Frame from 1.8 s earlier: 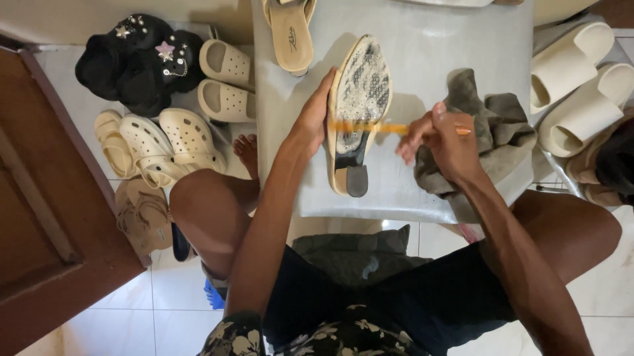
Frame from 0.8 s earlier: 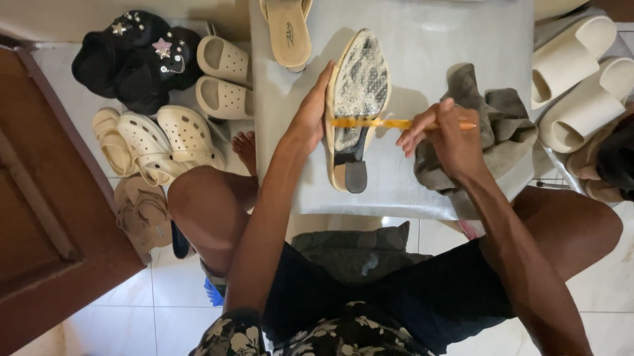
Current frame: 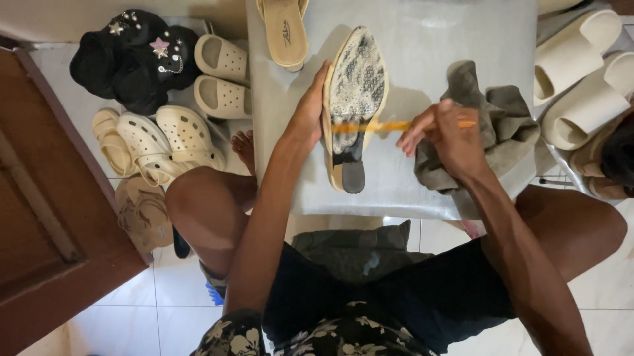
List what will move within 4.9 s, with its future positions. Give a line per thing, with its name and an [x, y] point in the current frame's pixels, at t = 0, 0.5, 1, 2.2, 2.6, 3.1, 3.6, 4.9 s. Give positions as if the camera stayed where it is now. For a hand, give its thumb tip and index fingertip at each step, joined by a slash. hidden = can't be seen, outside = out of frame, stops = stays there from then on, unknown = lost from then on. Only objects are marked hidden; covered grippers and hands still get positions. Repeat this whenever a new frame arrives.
orange toothbrush: [402, 126] [404, 120] [413, 116] [426, 117] [431, 120] [417, 135] [419, 133] [431, 100]
right hand: [440, 102]/[406, 137] [448, 94]/[416, 135] [462, 87]/[424, 131] [480, 89]/[439, 128] [483, 88]/[441, 132] [468, 97]/[428, 143] [462, 98]/[428, 141] [481, 85]/[438, 118]

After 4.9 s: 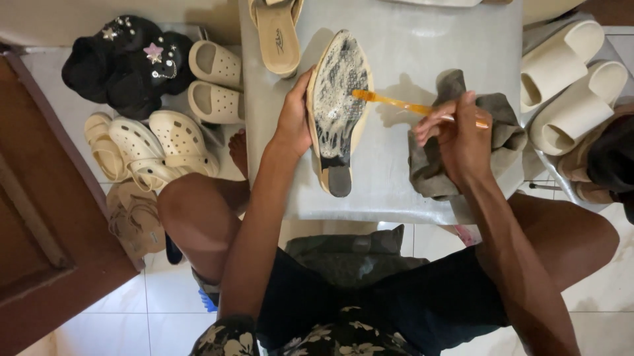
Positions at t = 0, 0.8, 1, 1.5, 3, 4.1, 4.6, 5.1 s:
orange toothbrush: [420, 109] [417, 107] [422, 103] [413, 112] [392, 84] [384, 92] [410, 82] [417, 72]
right hand: [468, 94]/[427, 126] [460, 88]/[422, 126] [469, 85]/[428, 120] [460, 78]/[426, 116] [431, 60]/[401, 100] [427, 64]/[394, 100] [459, 48]/[423, 91] [476, 45]/[436, 86]

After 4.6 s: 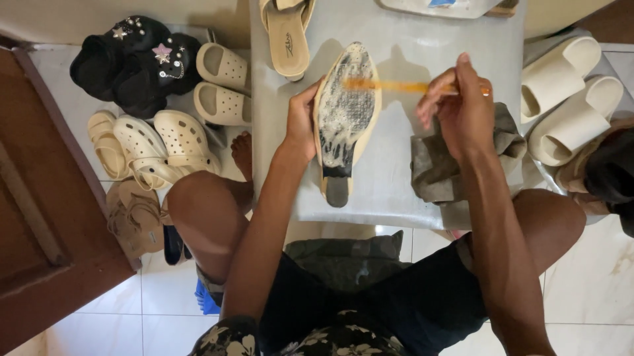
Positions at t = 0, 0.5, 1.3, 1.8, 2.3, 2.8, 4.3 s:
orange toothbrush: [417, 88] [424, 78] [426, 95] [428, 104] [433, 109] [417, 131] [412, 139]
right hand: [465, 56]/[429, 97] [482, 53]/[442, 92] [470, 63]/[449, 107] [486, 78]/[447, 121] [487, 82]/[442, 133] [468, 88]/[431, 137] [447, 91]/[420, 142]

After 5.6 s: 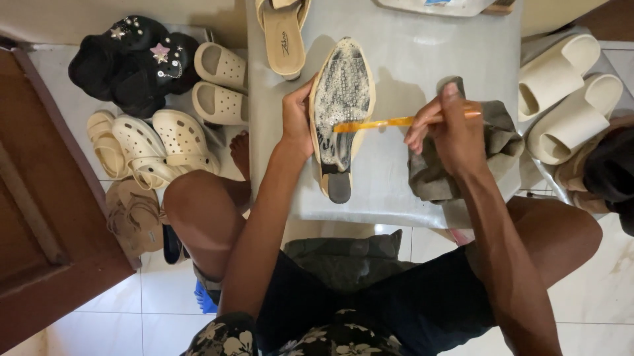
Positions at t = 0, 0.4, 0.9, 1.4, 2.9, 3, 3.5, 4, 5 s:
orange toothbrush: [407, 121] [396, 132] [398, 123] [392, 125] [389, 137] [398, 128] [389, 141] [389, 144] [400, 139]
right hand: [443, 88]/[409, 129] [423, 99]/[401, 139] [433, 91]/[403, 134] [430, 96]/[400, 135] [425, 104]/[400, 147] [443, 99]/[407, 142] [426, 108]/[403, 153] [415, 125]/[391, 161] [431, 98]/[408, 141]

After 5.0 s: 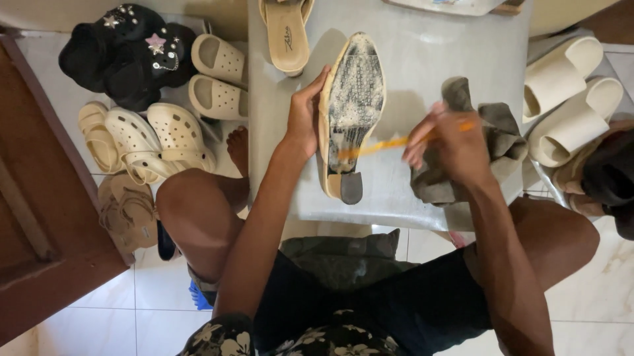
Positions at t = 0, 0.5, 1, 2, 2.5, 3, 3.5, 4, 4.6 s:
orange toothbrush: [406, 141] [469, 67] outside [518, 40] [417, 111] [402, 109] [397, 107] [408, 88] [417, 76]
left hand: [328, 69]/[350, 70] [329, 71]/[346, 68] [329, 70]/[347, 68] [328, 71]/[346, 67] [325, 69]/[346, 69] [322, 69]/[341, 69] [322, 68]/[343, 71] [326, 69]/[348, 68] [333, 72]/[337, 59]
right hand: [440, 100]/[413, 143] outside outside [599, 18]/[536, 68] [464, 91]/[428, 131] [441, 95]/[411, 129] [440, 95]/[404, 129] [451, 80]/[418, 109] [466, 64]/[429, 96]

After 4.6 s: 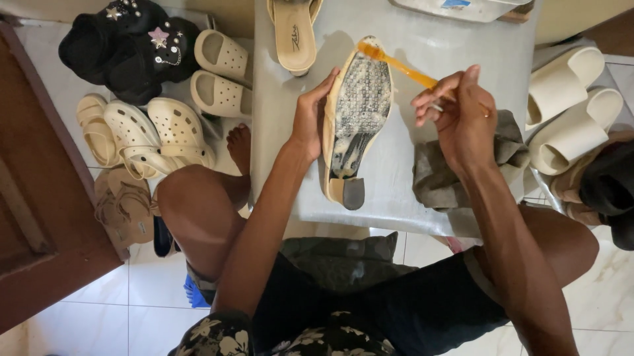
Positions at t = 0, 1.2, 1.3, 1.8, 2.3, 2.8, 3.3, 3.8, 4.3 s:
orange toothbrush: [425, 80] [443, 81] [444, 72] [442, 78] [437, 99] [430, 115] [426, 117] [428, 89] [411, 122]
left hand: [341, 73]/[344, 60] [351, 78]/[346, 99] [350, 78]/[344, 100] [347, 78]/[357, 97] [347, 80]/[366, 91] [345, 77]/[365, 89] [345, 75]/[365, 81] [336, 83]/[352, 82] [335, 81]/[352, 79]
right hand: [475, 70]/[436, 100] [496, 49]/[462, 91] [494, 48]/[464, 93] [492, 50]/[461, 97] [483, 58]/[453, 109] [473, 64]/[447, 118] [471, 64]/[442, 122] [478, 59]/[440, 109] [459, 75]/[426, 129]

